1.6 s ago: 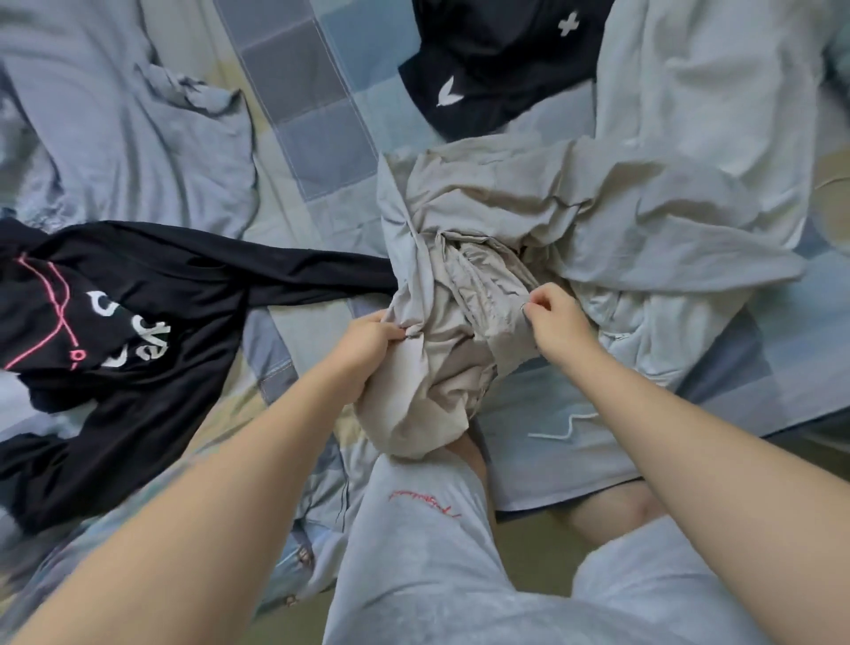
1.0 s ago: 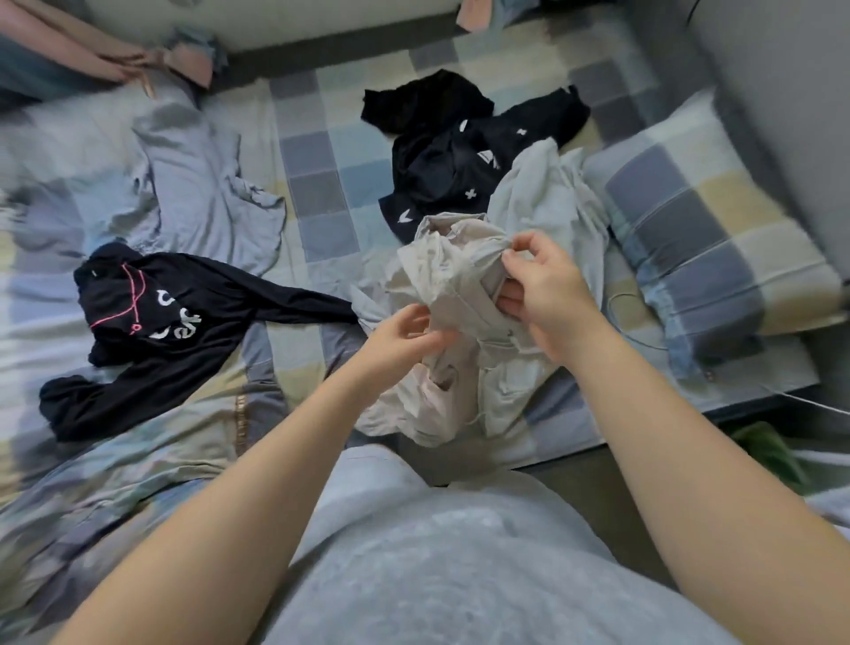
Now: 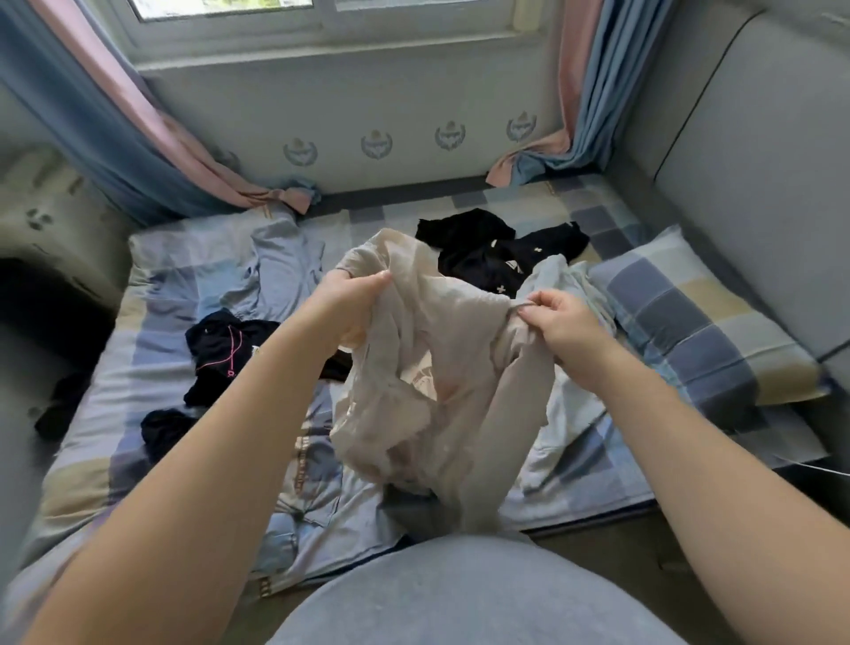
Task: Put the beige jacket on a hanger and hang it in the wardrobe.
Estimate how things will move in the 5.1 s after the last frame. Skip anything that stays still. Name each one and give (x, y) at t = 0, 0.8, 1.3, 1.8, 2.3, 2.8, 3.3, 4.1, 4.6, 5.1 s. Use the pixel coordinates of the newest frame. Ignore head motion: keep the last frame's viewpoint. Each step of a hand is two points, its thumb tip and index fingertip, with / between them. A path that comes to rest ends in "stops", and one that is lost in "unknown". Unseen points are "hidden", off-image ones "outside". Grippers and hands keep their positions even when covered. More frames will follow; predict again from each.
beige jacket: (445, 372) (565, 429) (578, 434) (641, 440) (591, 431) (640, 444) (632, 431) (590, 457) (577, 438) (580, 448)
left hand: (390, 272)/(385, 284) (526, 331)/(552, 313) (544, 318)/(514, 312) (585, 386)/(613, 388) (558, 313)/(560, 329) (652, 415)/(583, 371) (592, 369)/(587, 358) (525, 352)/(540, 382) (562, 309)/(577, 319) (556, 307)/(568, 311)
right hand: (516, 311)/(515, 320) (595, 375)/(589, 344) (615, 410)/(615, 426) (675, 305)/(635, 299) (625, 382)/(614, 384) (658, 301)/(638, 301) (661, 314)/(648, 335) (616, 384)/(606, 359) (579, 444)/(569, 451) (577, 420)/(582, 425)

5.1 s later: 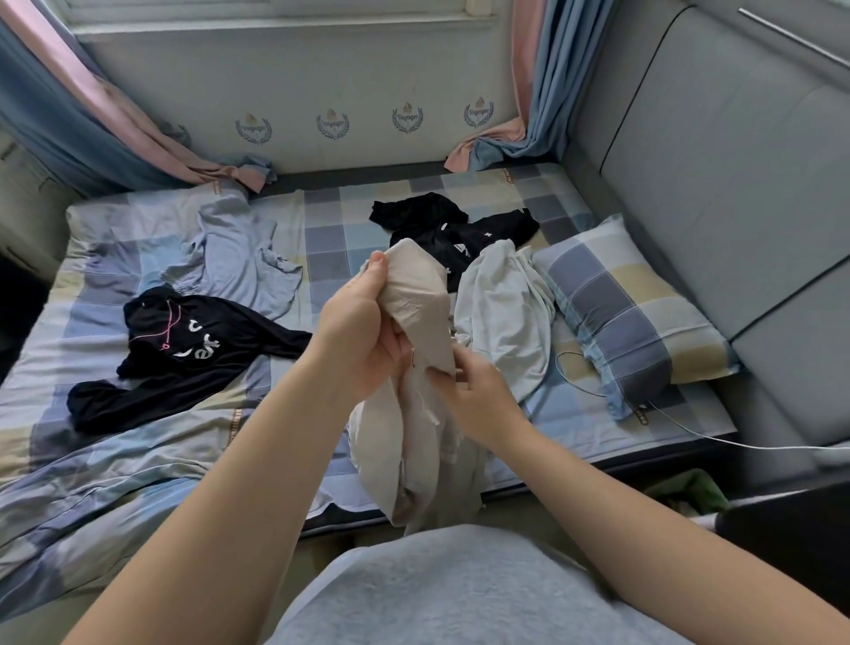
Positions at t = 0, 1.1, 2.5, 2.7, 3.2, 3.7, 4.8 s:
beige jacket: (417, 392) (472, 409) (472, 404) (438, 406) (446, 400) (464, 412) (478, 375)
left hand: (383, 256)/(409, 265) (447, 347)/(452, 363) (434, 309)/(421, 348) (430, 290)/(449, 313) (422, 313)/(393, 285) (421, 325)/(436, 342) (423, 348)/(433, 349)
right hand: (425, 370)/(431, 375) (485, 289)/(478, 287) (462, 312)/(481, 272) (451, 370)/(448, 346) (492, 354)/(478, 347) (473, 323)/(497, 282) (499, 282)/(520, 258)

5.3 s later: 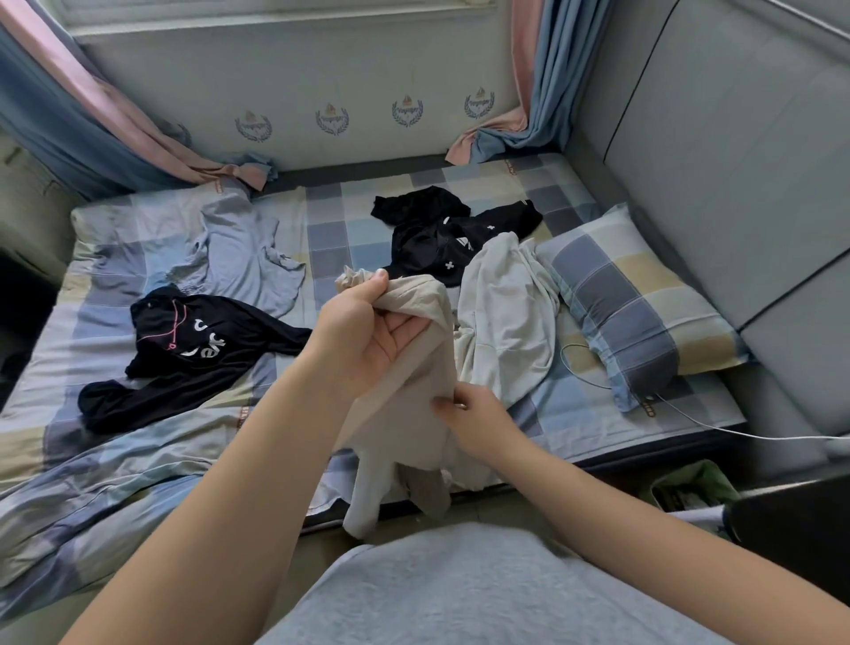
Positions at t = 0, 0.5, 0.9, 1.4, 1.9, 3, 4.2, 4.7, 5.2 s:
beige jacket: (405, 392) (448, 381) (475, 372) (432, 376) (443, 364) (425, 410) (410, 473) outside hidden
left hand: (388, 277)/(411, 285) (447, 335)/(410, 329) (504, 422)/(444, 298) (389, 260)/(416, 263) (395, 254)/(409, 268) (379, 309)/(394, 341) (381, 391)/(364, 402) (480, 638)/outside unknown
right hand: (439, 401)/(433, 410) (517, 284)/(503, 290) (516, 263)/(493, 262) (466, 316)/(486, 261) (466, 344)/(458, 358) (476, 396)/(480, 397) (411, 565)/(440, 550) outside unknown

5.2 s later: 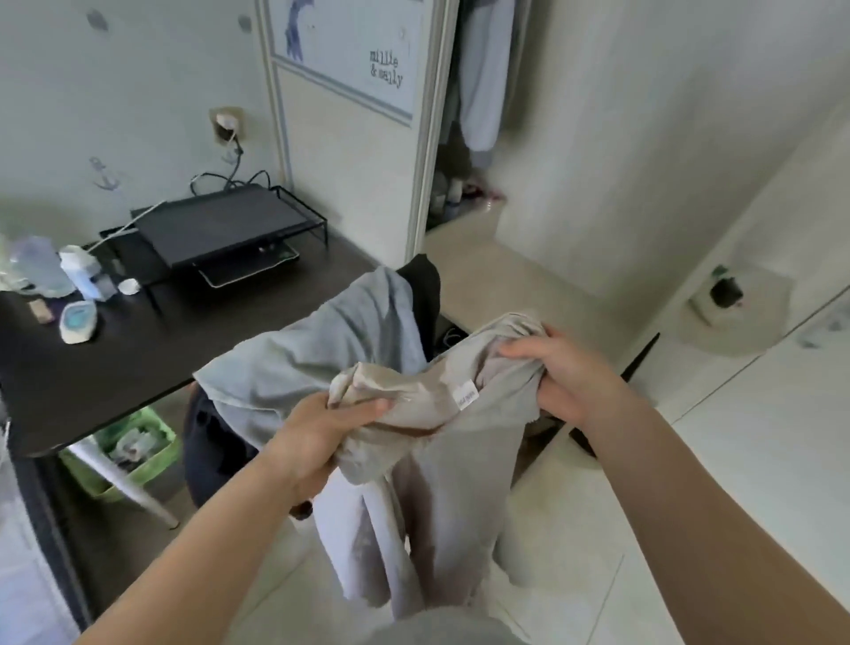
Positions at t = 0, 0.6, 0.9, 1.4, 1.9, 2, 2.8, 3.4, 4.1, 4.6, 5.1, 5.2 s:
beige jacket: (432, 452) (526, 147) (550, 13) outside outside outside outside outside outside hidden hidden hidden
left hand: (384, 401)/(387, 401) (467, 49)/(479, 54) outside outside outside outside outside outside unknown
right hand: (495, 354)/(493, 333) (609, 36)/outside outside outside outside outside outside outside unknown

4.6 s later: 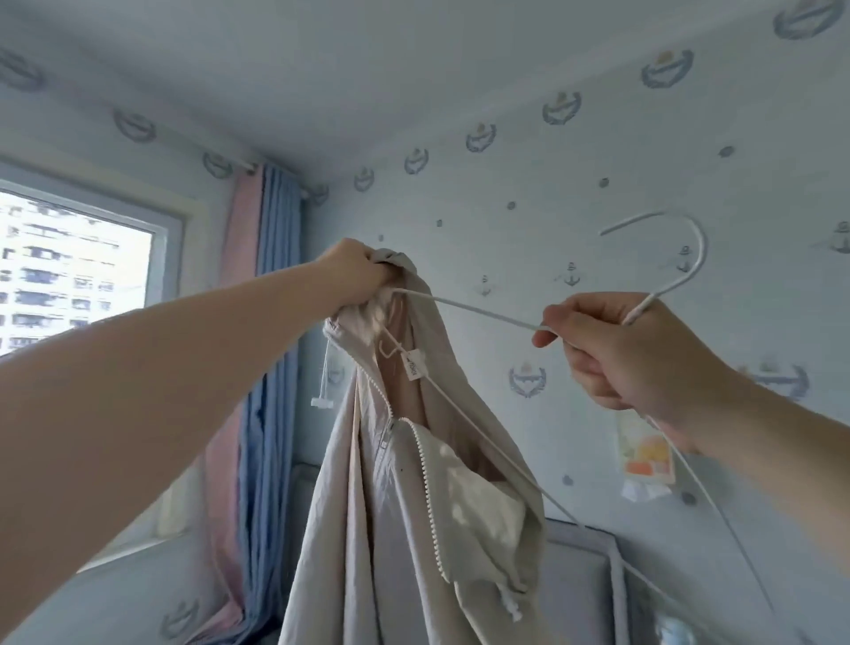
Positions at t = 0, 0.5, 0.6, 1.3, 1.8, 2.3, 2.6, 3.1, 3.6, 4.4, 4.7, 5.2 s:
beige jacket: (412, 479) (90, 643) outside outside outside outside outside outside outside outside outside outside
white wire hanger: (571, 399) (249, 551) (214, 606) outside outside outside outside outside outside outside outside outside
left hand: (400, 269)/(382, 281) (162, 416)/(146, 430) (119, 479)/(100, 489) outside outside outside outside outside outside outside outside outside
right hand: (549, 312)/(546, 352) (241, 471)/(227, 507) (213, 532)/(196, 561) outside outside outside outside outside outside outside outside outside

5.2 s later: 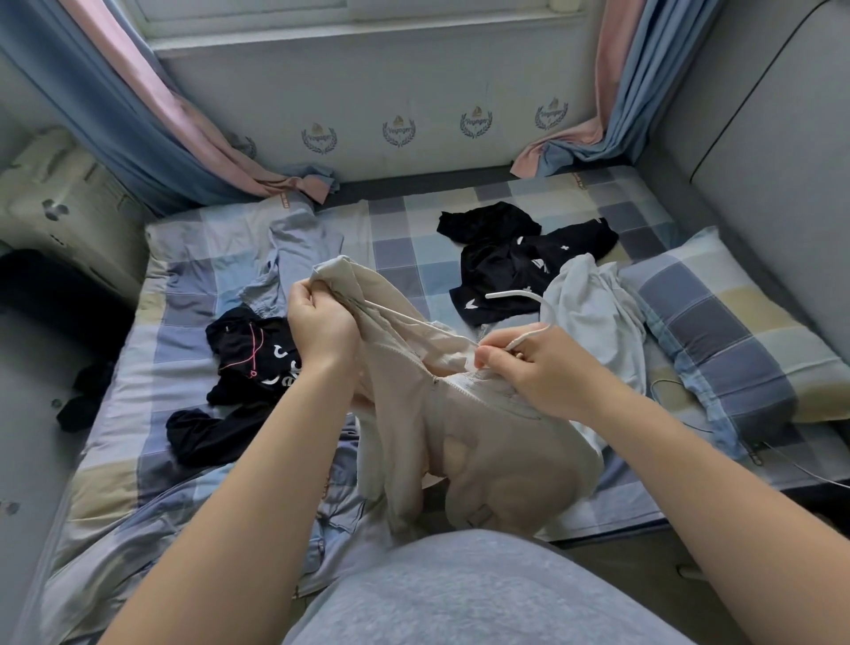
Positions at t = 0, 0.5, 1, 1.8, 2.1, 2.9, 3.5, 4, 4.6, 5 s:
beige jacket: (458, 426) (455, 412) (459, 407) (479, 420) (538, 438) outside hidden hidden hidden hidden
white wire hanger: (478, 352) (475, 355) (486, 313) (563, 322) (678, 365) outside hidden hidden hidden hidden
left hand: (314, 284)/(334, 288) (393, 231)/(410, 237) (407, 259)/(412, 250) (436, 258)/(435, 278) (648, 253)/(655, 264) (835, 457)/(806, 469) unknown
right hand: (480, 350)/(481, 376) (478, 352)/(488, 378) (479, 299)/(478, 325) (565, 307)/(547, 338) (665, 334)/(636, 370) outside unknown

